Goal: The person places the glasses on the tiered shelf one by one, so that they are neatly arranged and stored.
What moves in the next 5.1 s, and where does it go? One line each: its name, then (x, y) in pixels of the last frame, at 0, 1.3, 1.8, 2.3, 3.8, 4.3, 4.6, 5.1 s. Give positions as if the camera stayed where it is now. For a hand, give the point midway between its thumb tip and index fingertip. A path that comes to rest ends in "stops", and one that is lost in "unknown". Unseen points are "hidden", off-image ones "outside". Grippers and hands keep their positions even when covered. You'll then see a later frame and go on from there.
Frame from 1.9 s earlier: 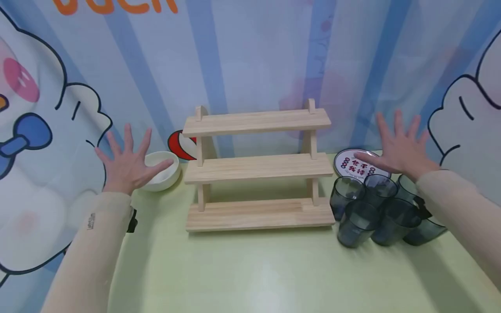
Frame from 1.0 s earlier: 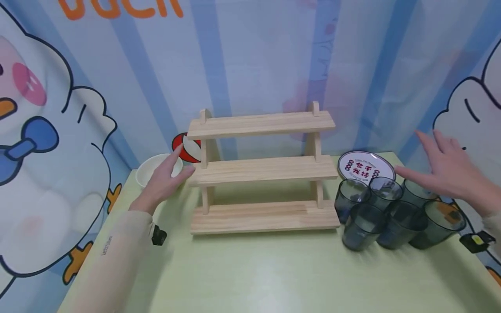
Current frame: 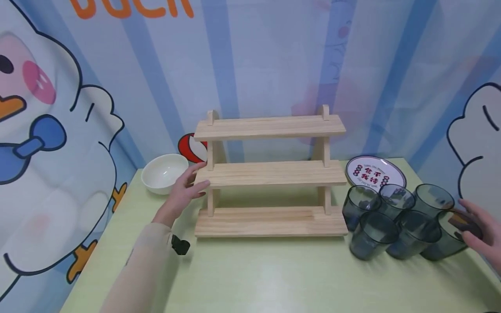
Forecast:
blue-gray translucent glass: (452, 236) hidden hidden hidden (279, 116) (267, 110) (264, 108) (254, 105)

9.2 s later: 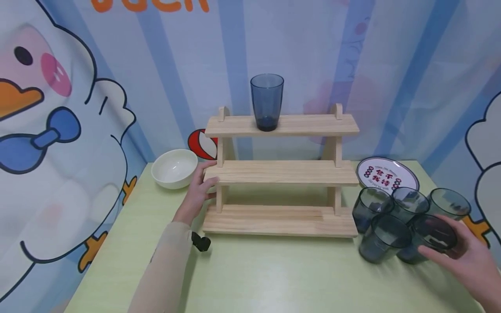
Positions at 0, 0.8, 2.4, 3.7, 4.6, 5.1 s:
blue-gray translucent glass: (427, 239) (427, 241) (462, 196) (347, 119) (324, 102) (321, 101)
right hand: (409, 220) (410, 224) (454, 177) (338, 112) (319, 93) (314, 89)

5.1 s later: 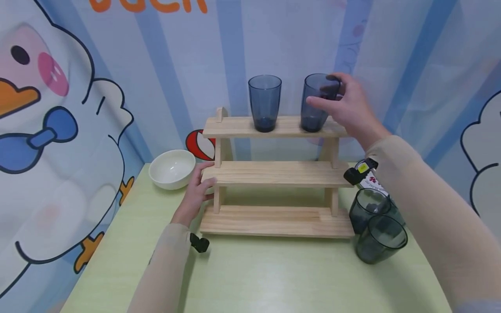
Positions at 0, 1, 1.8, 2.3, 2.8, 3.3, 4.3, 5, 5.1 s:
right hand: (311, 91) (310, 89) (320, 94) (337, 106) (357, 125) (375, 151) (389, 219) (374, 225) (373, 225)

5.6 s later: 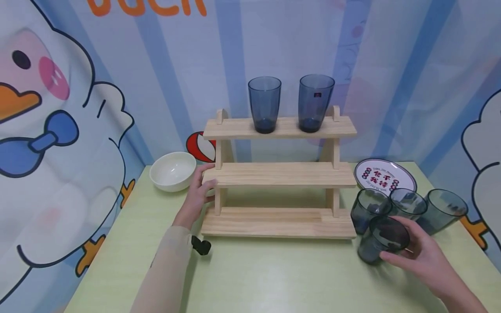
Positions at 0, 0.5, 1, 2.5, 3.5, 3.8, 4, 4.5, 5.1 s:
blue-gray translucent glass: (383, 241) (384, 242) (383, 245) (329, 204) (290, 165) (283, 159) (279, 157) (272, 155) (268, 156)
right hand: (372, 226) (373, 226) (373, 230) (325, 192) (287, 155) (281, 147) (276, 146) (269, 143) (265, 144)

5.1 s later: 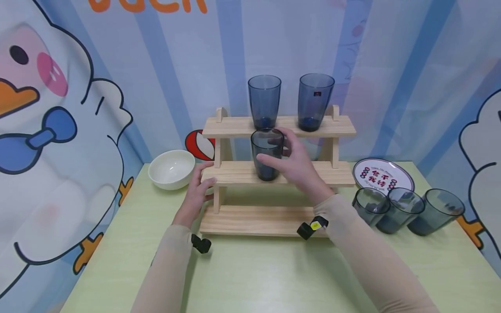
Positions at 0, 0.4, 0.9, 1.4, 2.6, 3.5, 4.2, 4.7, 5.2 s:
right hand: (265, 142) (265, 142) (267, 143) (282, 149) (374, 175) (423, 188) (428, 192) (424, 194) (425, 196)

